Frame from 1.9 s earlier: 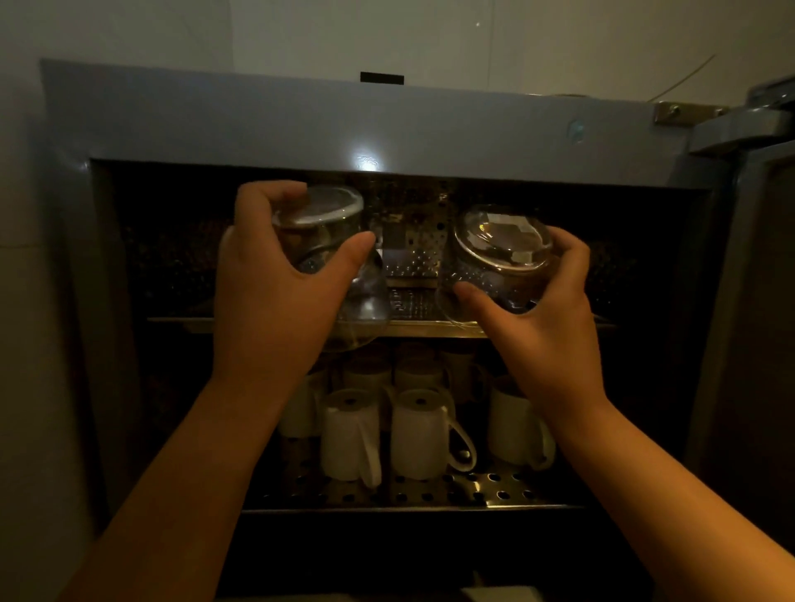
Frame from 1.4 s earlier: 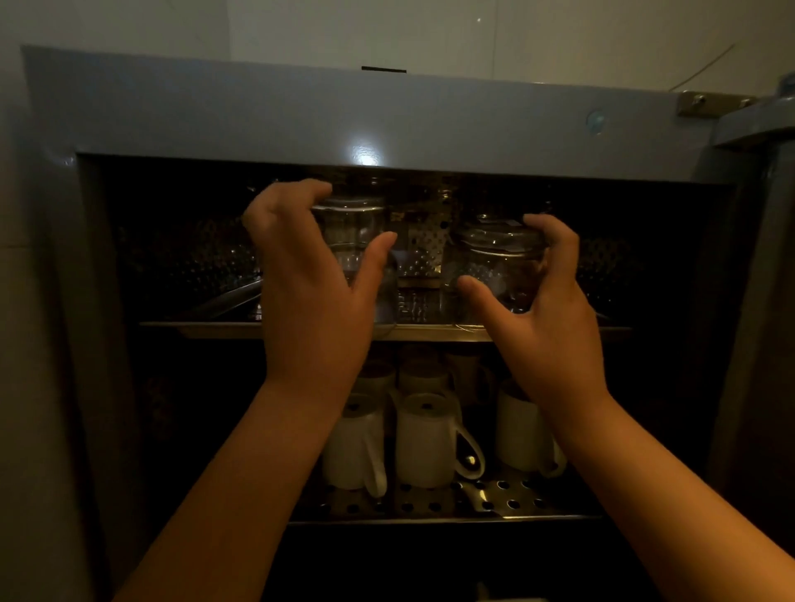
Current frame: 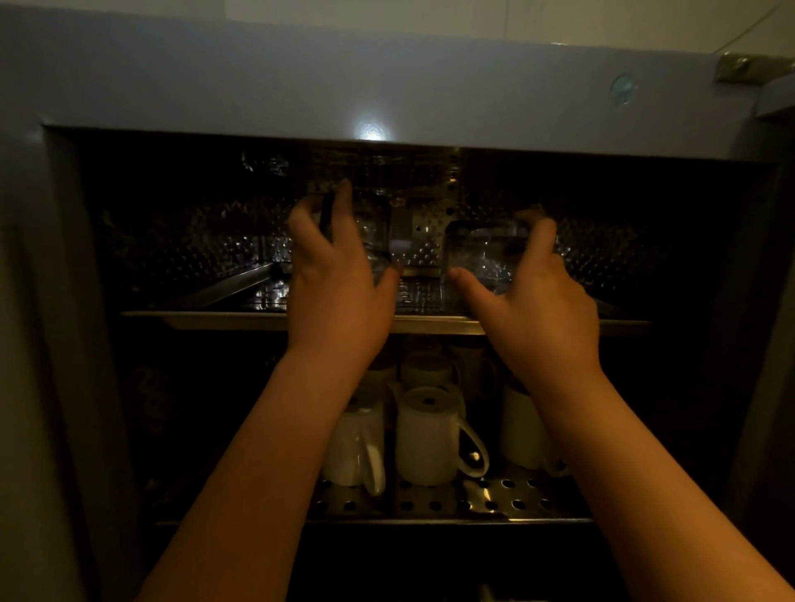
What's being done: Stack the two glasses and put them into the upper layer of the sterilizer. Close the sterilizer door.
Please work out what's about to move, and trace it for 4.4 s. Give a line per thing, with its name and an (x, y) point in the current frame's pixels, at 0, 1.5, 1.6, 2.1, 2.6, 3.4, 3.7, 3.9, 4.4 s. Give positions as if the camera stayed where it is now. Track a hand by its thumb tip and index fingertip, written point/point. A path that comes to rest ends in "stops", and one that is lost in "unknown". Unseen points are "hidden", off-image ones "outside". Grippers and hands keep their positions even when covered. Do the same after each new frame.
left hand: (396, 259)/(340, 175) (445, 369)/(414, 297) (458, 389)/(428, 310) outside unknown
right hand: (451, 267)/(522, 211) (472, 370)/(499, 302) (490, 389)/(515, 316) outside unknown

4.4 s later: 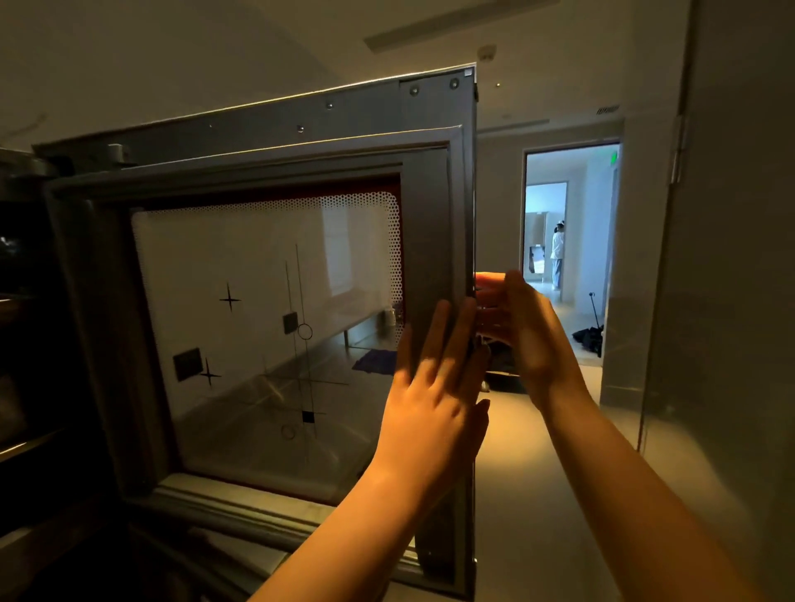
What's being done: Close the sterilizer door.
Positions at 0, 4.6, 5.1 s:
sterilizer glass door with red control panel: (273, 335) outside outside
left hand: (483, 399)/(483, 337) outside outside
right hand: (509, 274)/(470, 278) outside outside

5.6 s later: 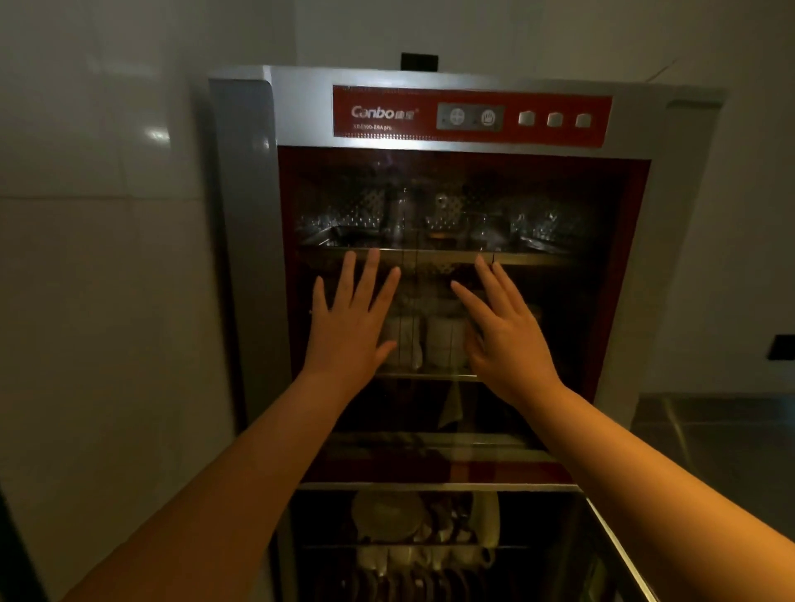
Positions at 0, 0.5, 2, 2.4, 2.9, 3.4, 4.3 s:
sterilizer glass door with red control panel: (453, 298) (447, 365) stops
sterilizer door with recessed silver handle: (615, 565) (615, 565) outside outside outside outside outside
left hand: (400, 338)/(393, 263) (445, 409)/(432, 342) outside outside outside/(434, 584) (424, 590)/(411, 536) (390, 575)/(385, 512)
right hand: (464, 331)/(457, 278) (545, 470)/(519, 407) outside outside outside/(475, 542) (455, 569)/(455, 508) (449, 576)/(438, 503)

